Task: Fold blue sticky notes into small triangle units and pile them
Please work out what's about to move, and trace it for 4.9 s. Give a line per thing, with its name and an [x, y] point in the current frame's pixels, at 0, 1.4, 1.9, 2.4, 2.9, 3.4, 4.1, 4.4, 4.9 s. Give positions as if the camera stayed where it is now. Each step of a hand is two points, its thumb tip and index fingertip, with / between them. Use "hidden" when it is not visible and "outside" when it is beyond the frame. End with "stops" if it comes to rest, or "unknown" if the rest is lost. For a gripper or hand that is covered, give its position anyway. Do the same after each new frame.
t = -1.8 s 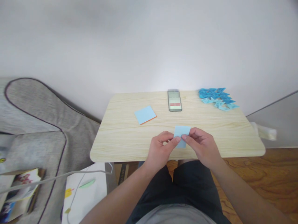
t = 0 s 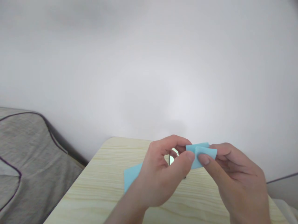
light blue folded sticky note: [200, 155] [200, 156] [201, 152] [197, 146] [191, 140] [201, 145] outside outside outside
left hand: [193, 154]/[194, 149] [194, 153]/[192, 155] [197, 152]/[196, 160] [193, 150]/[191, 165] [187, 145]/[180, 160] [199, 152]/[190, 166] outside outside outside
right hand: [201, 158]/[204, 158] [208, 152]/[206, 152] [208, 150]/[207, 152] [200, 150]/[194, 152] [211, 150]/[208, 159] [209, 155]/[206, 158] outside outside outside

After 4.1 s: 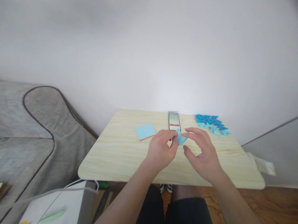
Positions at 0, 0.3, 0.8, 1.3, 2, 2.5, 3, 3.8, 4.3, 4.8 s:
light blue folded sticky note: [181, 138] [176, 162] [175, 166] [174, 165] [171, 163] [171, 164] [171, 164] [171, 164] [171, 164] [171, 168]
left hand: [175, 139]/[180, 138] [168, 168]/[173, 161] [167, 174]/[174, 169] [169, 178]/[175, 173] [168, 176]/[174, 172] [169, 176]/[174, 171] [168, 180]/[174, 172] [171, 181]/[175, 172] [171, 181]/[175, 172] [175, 186]/[177, 175]
right hand: [187, 145]/[183, 135] [186, 168]/[181, 168] [185, 177]/[181, 177] [182, 175]/[179, 172] [177, 168]/[179, 167] [177, 168]/[179, 166] [177, 167]/[179, 166] [177, 168]/[179, 166] stops

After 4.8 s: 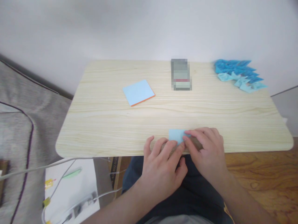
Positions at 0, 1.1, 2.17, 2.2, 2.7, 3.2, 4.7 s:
light blue folded sticky note: [177, 137] [181, 140] [180, 137] [180, 137] [181, 138] [180, 138] [179, 80]
left hand: [184, 158]/[187, 146] [177, 153]/[181, 151] [178, 141]/[175, 143] [178, 141]/[175, 142] [175, 142]/[177, 141] [168, 144]/[175, 144] [180, 72]/[171, 74]
right hand: [188, 138]/[187, 134] [189, 145]/[185, 142] [186, 147]/[183, 143] [186, 147]/[182, 143] [187, 147]/[182, 142] [187, 151]/[181, 143] [184, 77]/[181, 75]

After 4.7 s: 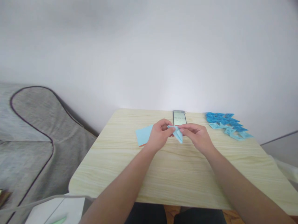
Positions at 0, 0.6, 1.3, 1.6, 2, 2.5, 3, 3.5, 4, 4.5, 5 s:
light blue folded sticky note: [177, 133] [183, 136] [180, 133] [179, 131] [179, 131] [179, 132] [179, 132] [179, 130] [182, 130] [181, 129] [185, 129]
left hand: [177, 129]/[172, 127] [182, 141]/[182, 137] [180, 137]/[179, 137] [180, 134]/[178, 135] [179, 133]/[175, 133] [180, 133]/[176, 132] [181, 135]/[179, 141] [179, 132]/[177, 139] [181, 132]/[178, 139] [178, 129]/[176, 137] [180, 131]/[179, 139]
right hand: [181, 131]/[179, 128] [183, 134]/[184, 131] [182, 137]/[182, 132] [182, 137]/[181, 134] [183, 133]/[183, 133] [182, 136]/[183, 134] [183, 136]/[185, 133] [184, 132]/[183, 135] [183, 133]/[182, 136] [186, 130]/[184, 135] [183, 133]/[184, 136]

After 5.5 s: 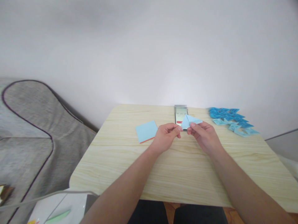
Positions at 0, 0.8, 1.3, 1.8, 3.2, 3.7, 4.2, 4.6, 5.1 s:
light blue folded sticky note: [189, 121] [187, 144] [186, 159] stops
left hand: [183, 127]/[183, 134] [179, 136]/[182, 136] [180, 164]/[180, 164] [181, 164]/[178, 167] [180, 164]/[186, 166] [178, 163]/[185, 167] [177, 164]/[185, 168] [174, 163]/[182, 167] [174, 170]/[182, 168]
right hand: [191, 125]/[191, 128] [191, 139]/[187, 138] [193, 167]/[187, 163] [195, 167]/[193, 166] [193, 164]/[195, 166] [194, 165]/[196, 166] [194, 164]/[194, 159] [188, 163]/[193, 159] [196, 164]/[196, 164]

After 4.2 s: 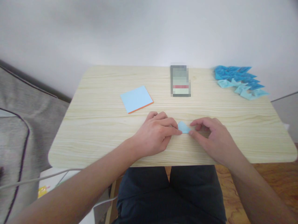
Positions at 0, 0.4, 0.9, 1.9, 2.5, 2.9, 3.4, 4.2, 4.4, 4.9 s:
light blue folded sticky note: [184, 128] [183, 128] [182, 129] [180, 130] [182, 132] [183, 131] [189, 132] [189, 128] [188, 130] [188, 131]
left hand: [172, 132]/[181, 135] [169, 132]/[178, 135] [170, 138]/[178, 136] [166, 144]/[175, 139] [170, 134]/[177, 130] [175, 133]/[183, 125] [184, 128]/[185, 128] [189, 123]/[186, 120] [189, 124]/[185, 120] [190, 126]/[186, 123]
right hand: [191, 132]/[191, 126] [185, 131]/[190, 127] [194, 131]/[193, 131] [195, 137]/[185, 135] [176, 151]/[179, 134] [182, 152]/[181, 136] [192, 139]/[199, 123] [191, 129]/[190, 133] [191, 131]/[189, 136] [194, 135]/[187, 136]

